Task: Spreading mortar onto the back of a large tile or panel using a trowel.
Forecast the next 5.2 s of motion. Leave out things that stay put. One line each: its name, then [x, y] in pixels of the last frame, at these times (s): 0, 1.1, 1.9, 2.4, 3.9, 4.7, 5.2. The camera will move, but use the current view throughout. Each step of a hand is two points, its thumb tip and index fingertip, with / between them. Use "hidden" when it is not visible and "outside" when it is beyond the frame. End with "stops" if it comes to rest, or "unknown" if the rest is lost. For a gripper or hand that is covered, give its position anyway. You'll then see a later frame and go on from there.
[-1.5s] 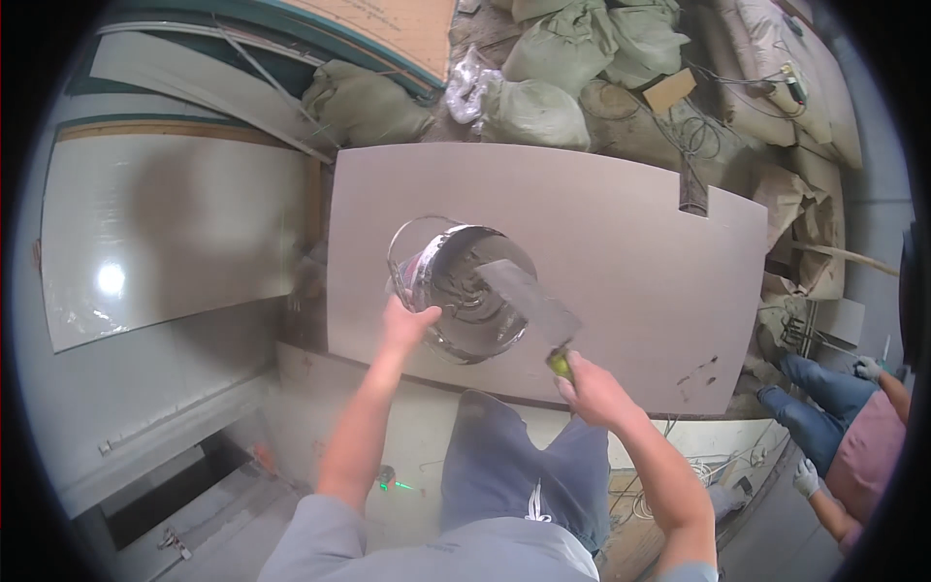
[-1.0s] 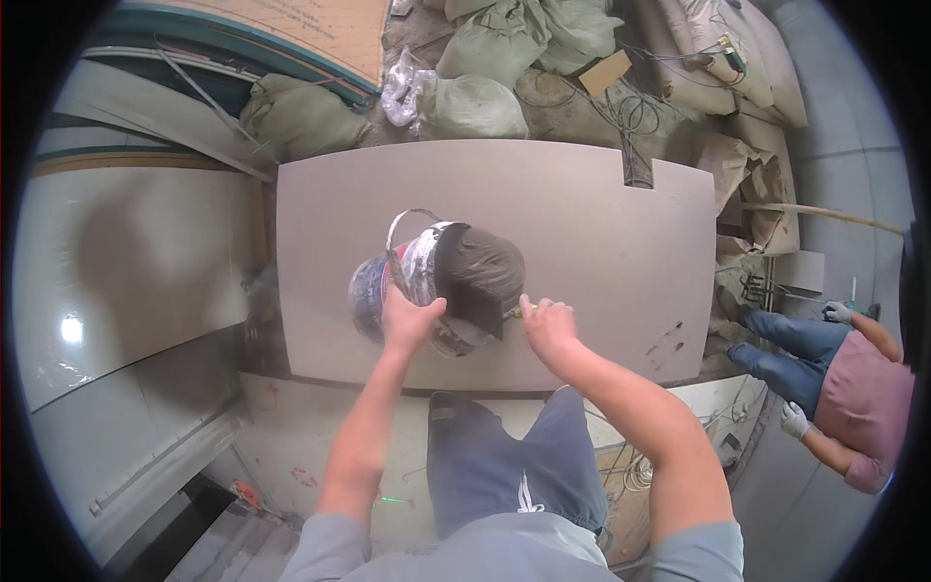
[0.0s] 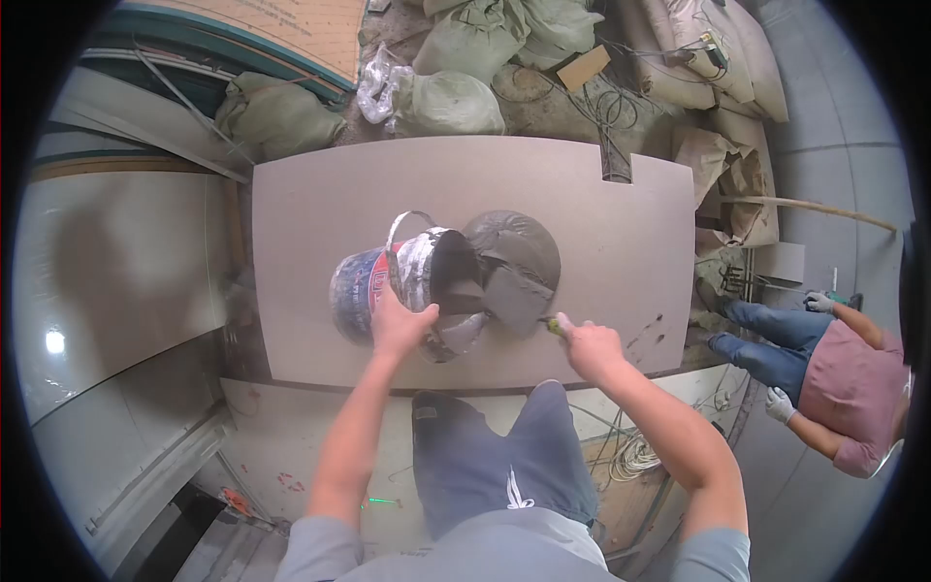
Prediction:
mortar-stained bucket with handle: [407, 291] [369, 310] [382, 314] [378, 302] [646, 385] [744, 311] [744, 311]
left hand: [436, 307]/[394, 278] [315, 339]/[300, 324] [320, 413]/[289, 376] [376, 518]/[379, 516] [361, 465]/[360, 454] [415, 445]/[416, 450] [417, 421]/[405, 414]
right hand: [570, 341]/[560, 315] [542, 328]/[542, 333] [261, 372]/[284, 360] [310, 368]/[323, 376] [726, 439]/[731, 438] [727, 320]/[721, 314] [529, 319]/[550, 320]

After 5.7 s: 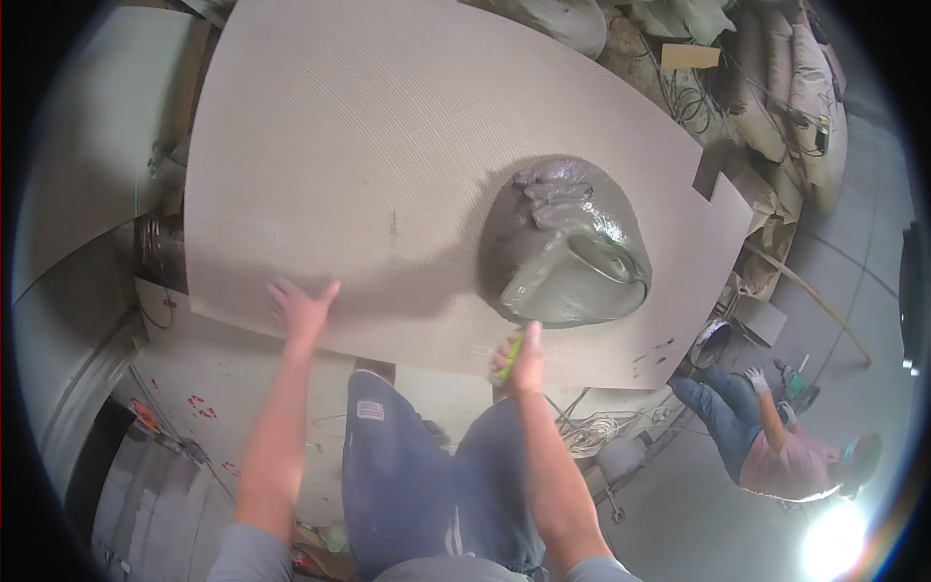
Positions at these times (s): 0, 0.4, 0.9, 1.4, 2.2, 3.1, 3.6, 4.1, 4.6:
trowel with green handle: [535, 313] [507, 301] [630, 279] [473, 259] [564, 170] [470, 166] [535, 270] [325, 256] [399, 232]
left hand: [336, 292]/[275, 281] [334, 283]/[270, 280] [327, 284]/[267, 281] [333, 282]/[273, 279] [331, 286]/[270, 282] [343, 284]/[277, 281] [373, 395]/[361, 388] [382, 395]/[372, 392] [382, 392]/[370, 386]
right hand: [535, 323]/[513, 338] [507, 345]/[527, 342] [628, 302]/[603, 316] [460, 306]/[473, 305] [566, 204]/[559, 221] [489, 197]/[472, 226] [533, 307]/[537, 317] [352, 295]/[347, 316] [422, 280]/[447, 273]

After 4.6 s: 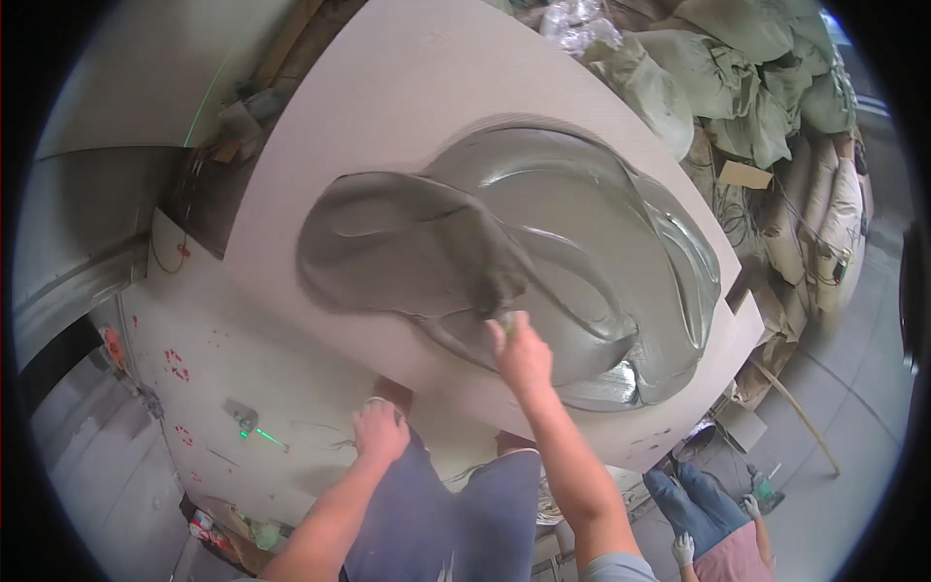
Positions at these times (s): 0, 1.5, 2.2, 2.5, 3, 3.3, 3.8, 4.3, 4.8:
trowel with green handle: [490, 276] [409, 157] [636, 203] [496, 90] [361, 263] [422, 88] [500, 30] [638, 80] outside
left hand: [402, 421]/[390, 411] [408, 419]/[399, 412] [404, 417]/[393, 406] [402, 415]/[392, 404] [408, 413]/[397, 405] [404, 412]/[394, 405] [395, 406]/[385, 399] [395, 403]/[385, 393] [385, 399]/[377, 393]
right hand: [490, 328]/[513, 327] [429, 208]/[456, 201] [644, 230]/[624, 247] [516, 112]/[506, 143] [394, 290]/[419, 273] [446, 127]/[476, 118] [512, 46]/[543, 65] [633, 105]/[652, 122] outside/[479, 15]

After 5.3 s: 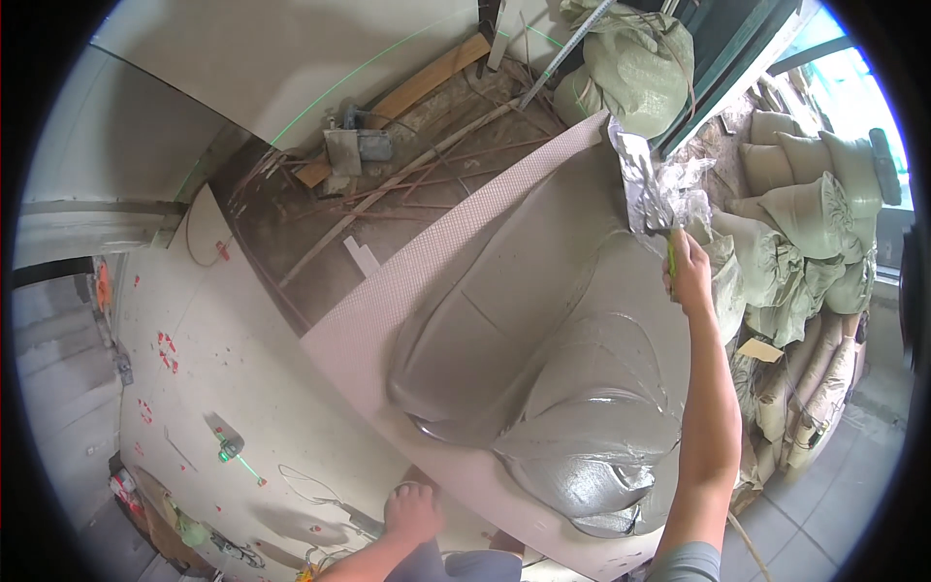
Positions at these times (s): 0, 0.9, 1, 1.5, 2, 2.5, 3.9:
trowel with green handle: [649, 201] [567, 253] [597, 232] [643, 169] [640, 183] [541, 257] [494, 350]
right hand: [683, 232]/[671, 241] [583, 319]/[597, 294] [611, 285]/[626, 267] [667, 187]/[660, 205] [668, 212]/[659, 223] [580, 287]/[578, 300] [533, 395]/[537, 364]

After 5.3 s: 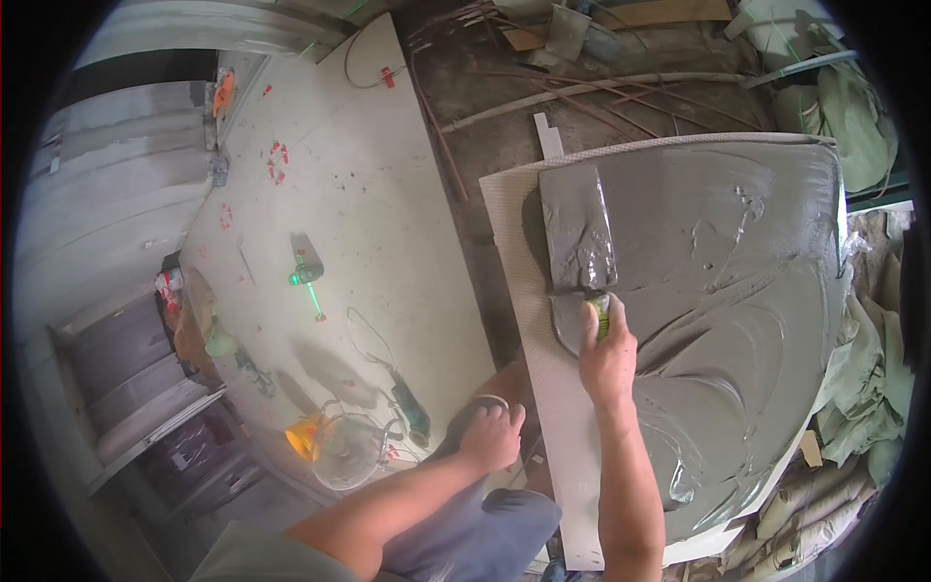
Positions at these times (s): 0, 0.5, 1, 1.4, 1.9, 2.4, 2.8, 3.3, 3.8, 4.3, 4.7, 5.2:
trowel with green handle: [586, 250] [528, 259] [459, 293] [496, 286] [576, 350] [608, 515] [624, 546] [656, 441] [670, 540] [709, 515] [706, 519] [689, 525]
left hand: [516, 434]/[518, 407] [517, 438]/[519, 411] [524, 441]/[522, 410] [522, 441]/[520, 424] [514, 441]/[513, 411] [502, 432]/[511, 404] [506, 433]/[512, 406] [504, 438]/[513, 412] [510, 437]/[518, 411] [505, 436]/[510, 411] [504, 436]/[510, 412] [496, 436]/[503, 411]
right hand: [590, 309]/[607, 297] [522, 317]/[550, 301] [467, 356]/[489, 338] [483, 349]/[502, 350] [530, 391]/[545, 395] [583, 518]/[576, 522] [612, 553]/[605, 545] [626, 466]/[616, 461] [652, 545]/[646, 548] [696, 523]/[689, 516] [692, 523]/[686, 522] [676, 531]/[670, 525]

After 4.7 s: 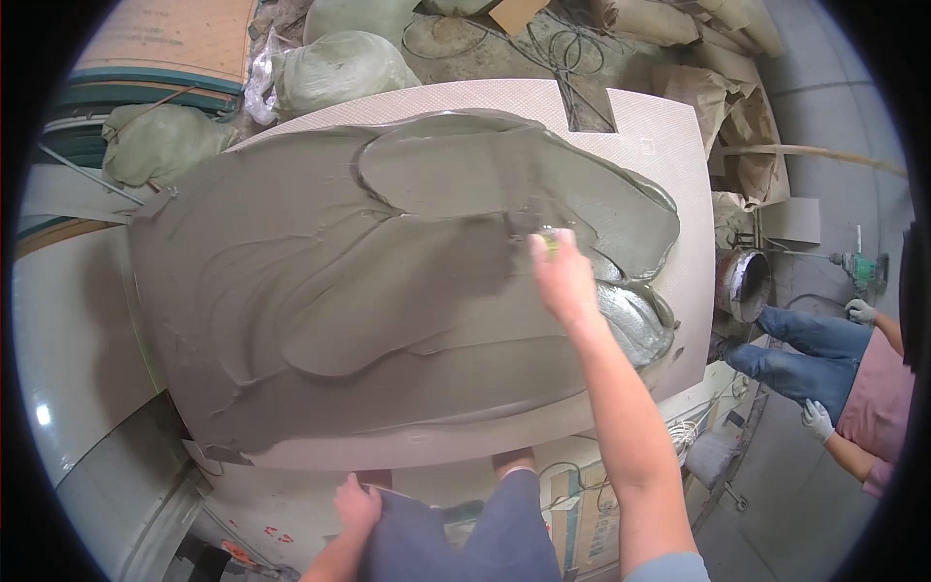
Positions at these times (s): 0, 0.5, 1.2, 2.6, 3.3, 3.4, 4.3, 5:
trowel with green handle: [541, 204] [563, 231] [439, 174] [460, 132] [509, 127] [463, 142] [323, 170] [529, 101]
left hand: [373, 489]/[353, 478] [381, 492]/[360, 480] [383, 492]/[364, 483] [393, 492]/[376, 487] [394, 491]/[379, 488] [393, 492]/[379, 488] [388, 493]/[371, 487] [396, 493]/[379, 488]
right hand: [536, 239]/[554, 241] [565, 261]/[559, 273] [440, 203]/[447, 220] [500, 142]/[515, 160] [538, 143]/[541, 168] [491, 156]/[495, 180] [347, 185]/[378, 180] [547, 122]/[556, 141]

